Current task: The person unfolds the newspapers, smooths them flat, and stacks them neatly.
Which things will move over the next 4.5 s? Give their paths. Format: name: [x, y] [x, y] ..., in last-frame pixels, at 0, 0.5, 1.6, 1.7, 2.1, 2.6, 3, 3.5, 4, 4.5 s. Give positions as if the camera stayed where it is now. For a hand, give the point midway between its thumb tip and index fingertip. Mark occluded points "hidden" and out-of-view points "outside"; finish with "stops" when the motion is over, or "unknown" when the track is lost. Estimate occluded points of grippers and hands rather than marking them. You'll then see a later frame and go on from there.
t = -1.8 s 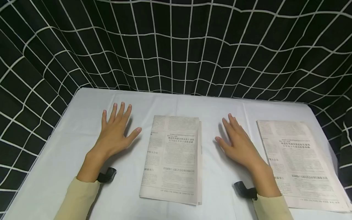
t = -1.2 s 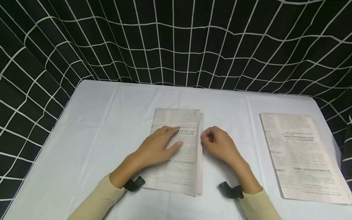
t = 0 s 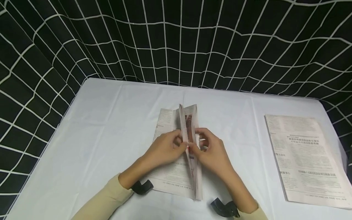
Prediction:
printed newspaper: [179, 153] [178, 158] [189, 183] [189, 183] [189, 183] [192, 183] [196, 159] [197, 148] stops
left hand: [192, 141] [160, 132] [145, 162] [143, 162] [141, 162] [144, 166] [148, 141] [159, 117] [160, 123] [159, 123]
right hand: [197, 135] [220, 142] [252, 177] [252, 175] [246, 177] [255, 167] [262, 157] [255, 128] [243, 123] [245, 128]

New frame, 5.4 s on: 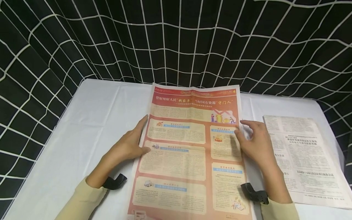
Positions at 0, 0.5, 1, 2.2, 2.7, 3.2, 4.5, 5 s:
printed newspaper: [194, 150] [192, 151] [195, 151] [181, 152] [175, 149] [166, 153] stops
left hand: [159, 130] [160, 129] [165, 135] [130, 130] [97, 124] [88, 123] stops
right hand: [240, 125] [193, 135] [168, 125] [247, 120] [266, 128] [270, 137] [270, 139] [269, 141]

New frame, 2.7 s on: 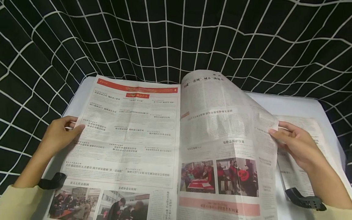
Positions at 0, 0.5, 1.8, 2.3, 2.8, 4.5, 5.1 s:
printed newspaper: [177, 148] [169, 151] stops
printed newspaper: [307, 160] [307, 160] [307, 160] [307, 160] [307, 160] [311, 159] [299, 158]
left hand: [99, 122] [90, 122] [88, 122] [90, 121] [90, 120] [120, 126] [129, 128]
right hand: [268, 127] [272, 136] [271, 138] [271, 140] [276, 138] [330, 155] [319, 146]

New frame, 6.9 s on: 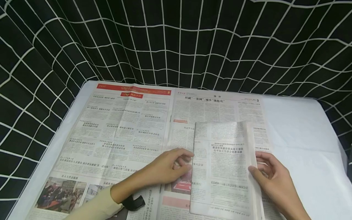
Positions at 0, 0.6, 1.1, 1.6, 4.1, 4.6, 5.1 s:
printed newspaper: [225, 170] [204, 179] [192, 182] [191, 183] [215, 192] stops
left hand: [198, 157] [212, 165] [213, 172] [211, 172] [164, 171] [168, 177] [167, 168]
right hand: [251, 155] [229, 165] [212, 171] [209, 172] unknown

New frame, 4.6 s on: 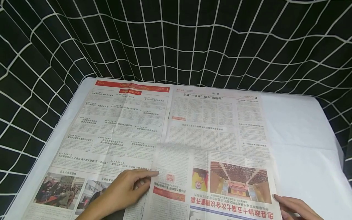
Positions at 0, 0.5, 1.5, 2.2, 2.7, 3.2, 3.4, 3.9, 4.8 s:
printed newspaper: [212, 188] [212, 189] [213, 153] [213, 149] [211, 151] [214, 150] stops
left hand: [165, 173] [164, 164] [165, 126] [173, 125] [171, 130] [172, 133] [172, 135] [174, 136] [180, 134]
right hand: [273, 195] [270, 192] [272, 139] [266, 137] [261, 137] [263, 140] [264, 141] [257, 136] [193, 134]

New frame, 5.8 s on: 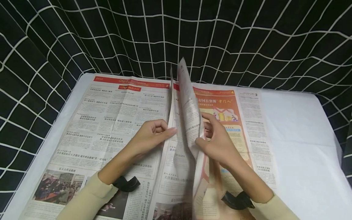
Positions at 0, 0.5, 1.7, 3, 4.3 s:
printed newspaper: [199, 150] [197, 148] [187, 147] [168, 146] [166, 145]
left hand: [180, 132] [161, 127] [107, 122] [89, 121] [87, 119]
right hand: [203, 124] [236, 123] [276, 134] [273, 138] [273, 138]

